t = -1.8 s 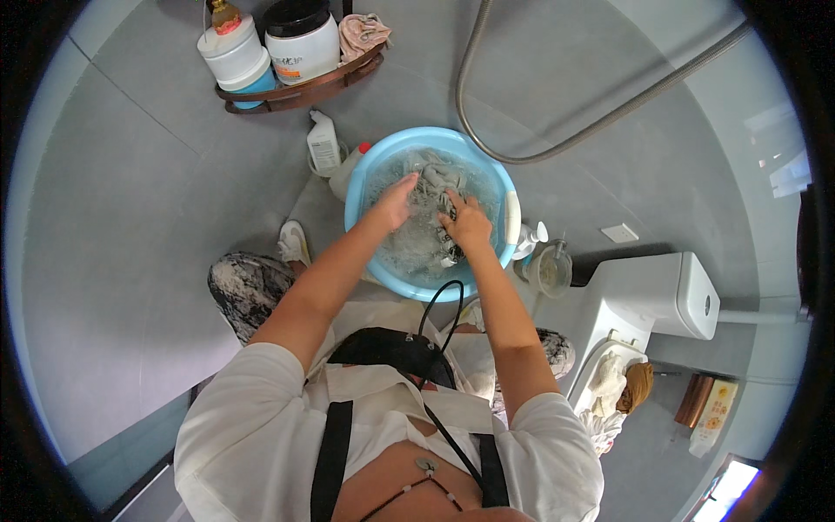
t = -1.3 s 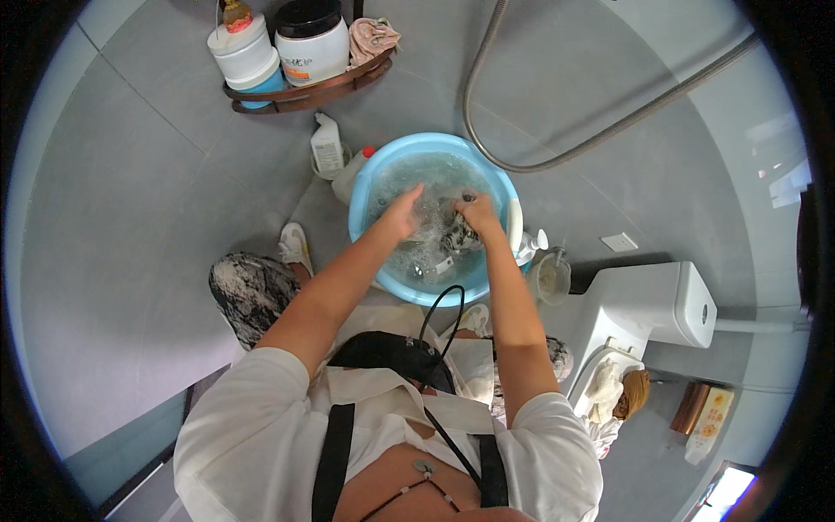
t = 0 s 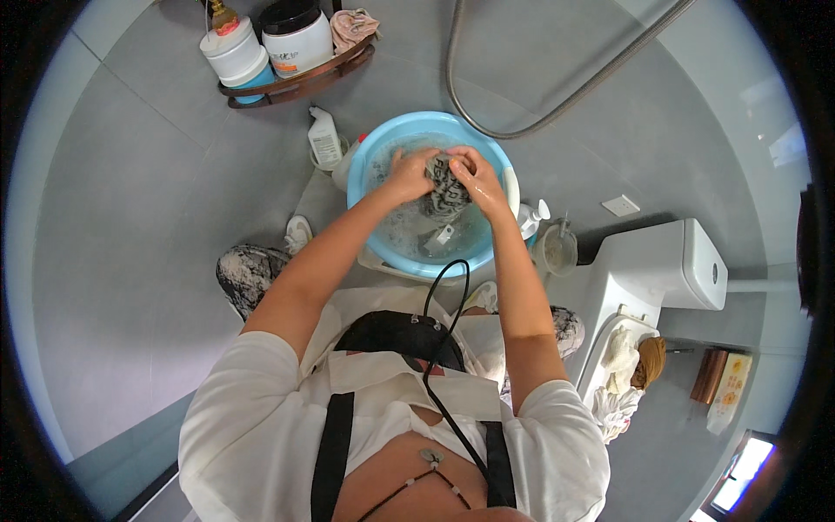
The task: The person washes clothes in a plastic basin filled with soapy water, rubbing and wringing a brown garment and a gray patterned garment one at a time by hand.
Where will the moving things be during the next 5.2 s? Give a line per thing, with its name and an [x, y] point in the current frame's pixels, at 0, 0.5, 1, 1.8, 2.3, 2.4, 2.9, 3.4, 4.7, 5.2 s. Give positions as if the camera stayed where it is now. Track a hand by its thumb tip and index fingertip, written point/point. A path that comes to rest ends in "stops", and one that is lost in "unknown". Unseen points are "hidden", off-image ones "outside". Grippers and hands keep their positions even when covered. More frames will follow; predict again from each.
gray garment with black lettering: [445, 191] [444, 157] [457, 160] [452, 179] [441, 197] [438, 199] [432, 219] [430, 178] [436, 202] [437, 209]
left hand: [433, 184]/[438, 149] [437, 141]/[439, 127] [423, 173]/[414, 150] [403, 181]/[394, 158] [419, 195]/[417, 164] [420, 195]/[417, 167] [404, 190]/[400, 178] [414, 139]/[439, 147] [421, 198]/[417, 165] [430, 173]/[425, 171]
right hand: [457, 161]/[455, 154] [437, 200]/[445, 181] [511, 147]/[490, 137] [497, 152]/[479, 157] [459, 191]/[476, 170] [453, 190]/[474, 170] [452, 197]/[459, 190] [429, 192]/[438, 154] [448, 203]/[461, 178] [459, 181]/[464, 170]

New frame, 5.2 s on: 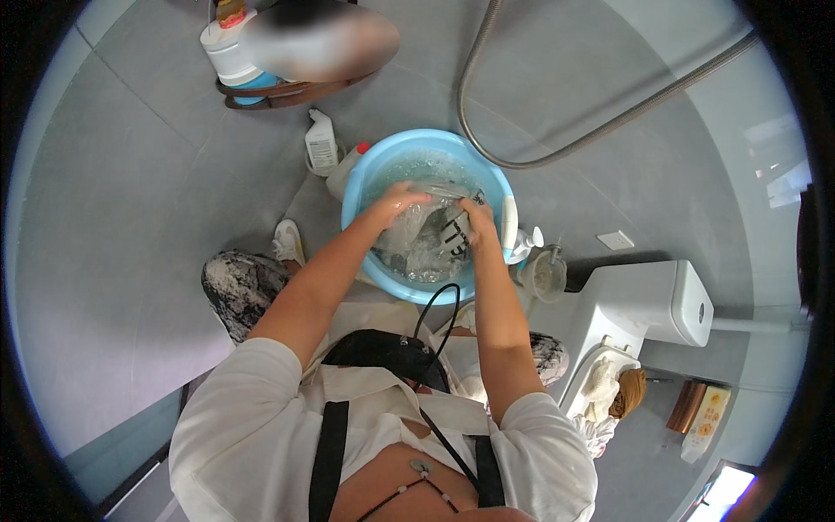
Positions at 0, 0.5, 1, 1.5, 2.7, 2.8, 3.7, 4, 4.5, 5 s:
gray garment with black lettering: [432, 228] [437, 211] [449, 213] [421, 219] [425, 198] [427, 200] [443, 221] [432, 213] [422, 231] [433, 226]
left hand: [429, 193]/[423, 189] [440, 165]/[449, 169] [432, 167]/[431, 170] [420, 205]/[410, 173] [407, 153]/[430, 147] [402, 148]/[424, 146] [432, 179]/[434, 184] [403, 167]/[405, 165] [399, 213]/[406, 197] [406, 214]/[404, 191]
right hand: [457, 202]/[463, 191] [431, 197]/[447, 187] [495, 175]/[496, 179] [448, 224]/[458, 204] [467, 207]/[477, 181] [471, 205]/[481, 177] [482, 179]/[490, 181] [481, 192]/[488, 185] [445, 221]/[442, 181] [468, 211]/[467, 194]

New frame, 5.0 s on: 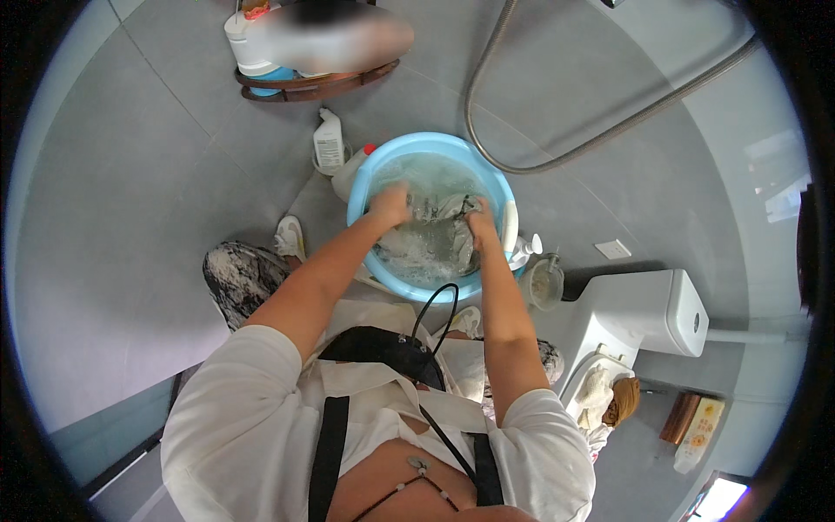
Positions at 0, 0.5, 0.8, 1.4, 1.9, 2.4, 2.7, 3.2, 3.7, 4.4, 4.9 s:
gray garment with black lettering: [432, 228] [423, 215] [430, 217] [425, 235] [412, 236] [422, 225] [419, 211] [432, 213] [428, 219] [440, 217] [432, 221]
left hand: [406, 216]/[404, 193] [417, 154]/[439, 164] [434, 166]/[445, 177] [413, 211]/[418, 182] [397, 221]/[401, 204] [415, 184]/[420, 198] [414, 168]/[438, 182] [424, 175]/[442, 178] [400, 164]/[399, 176] [432, 247]/[436, 243] [397, 189]/[397, 186]
right hand: [466, 215]/[466, 198] [426, 210]/[434, 195] [430, 200]/[440, 188] [448, 223]/[463, 197] [432, 239]/[439, 217] [445, 202]/[457, 182] [420, 227]/[419, 208] [428, 203]/[443, 187] [503, 177]/[503, 171] [441, 205]/[462, 204] [435, 233]/[442, 221]

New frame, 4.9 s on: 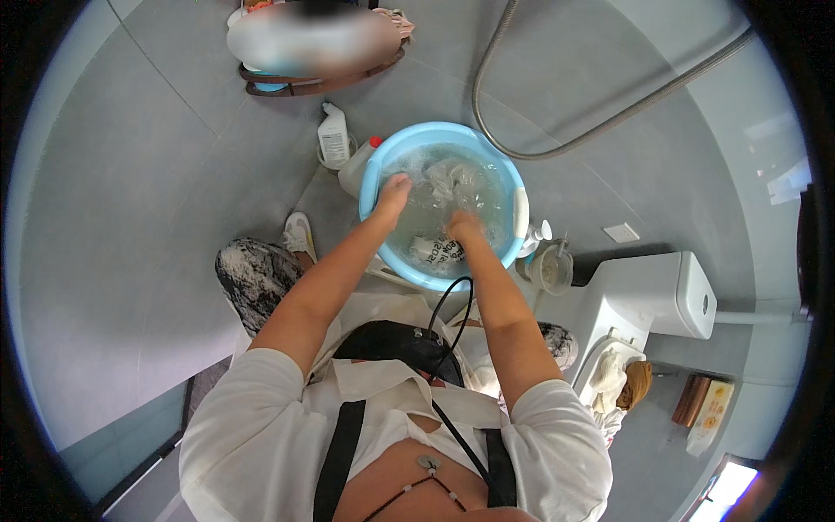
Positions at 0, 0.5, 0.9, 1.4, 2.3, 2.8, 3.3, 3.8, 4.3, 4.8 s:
gray garment with black lettering: [444, 211] [445, 217] [433, 202] [448, 214] [464, 203] [466, 190] [459, 192] [462, 202] [440, 206] [462, 197]
left hand: [409, 180]/[409, 177] [422, 170]/[438, 179] [430, 160]/[450, 165] [429, 165]/[435, 167] [453, 197]/[444, 182] [431, 129]/[434, 130] [456, 124]/[462, 120] [440, 186]/[446, 193] [428, 173]/[440, 172] [435, 178]/[433, 156]
right hand: [447, 223]/[454, 211] [464, 200]/[455, 180] [435, 213]/[442, 194] [474, 187]/[478, 192] [511, 172]/[501, 166] [515, 181]/[518, 176] [494, 172]/[496, 158] [489, 173]/[480, 165] [459, 189]/[465, 180] [529, 171]/[526, 167]

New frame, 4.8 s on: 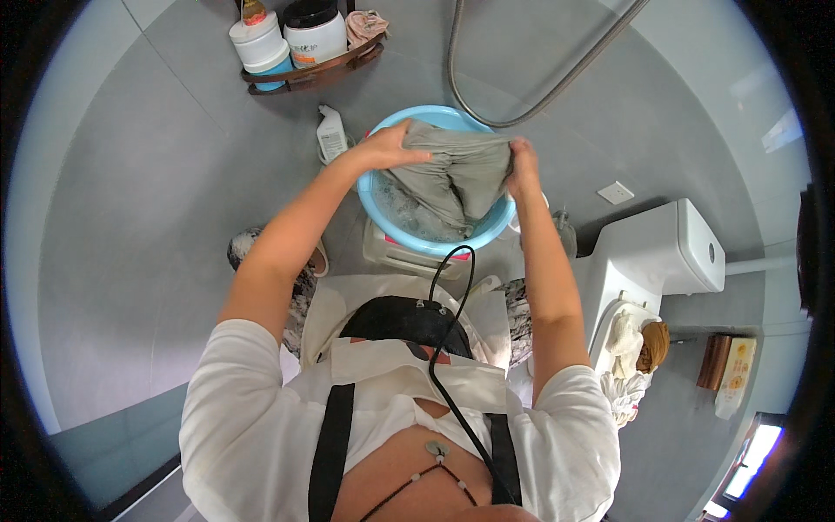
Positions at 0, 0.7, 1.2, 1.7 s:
gray garment with black lettering: [451, 170] [444, 173] [442, 173] [495, 87]
left hand: [422, 152]/[420, 134] [404, 135]/[393, 131] [403, 123]/[402, 129] outside
right hand: [512, 139]/[509, 136] [504, 158]/[499, 151] [502, 158]/[496, 152] [604, 18]/[584, 9]

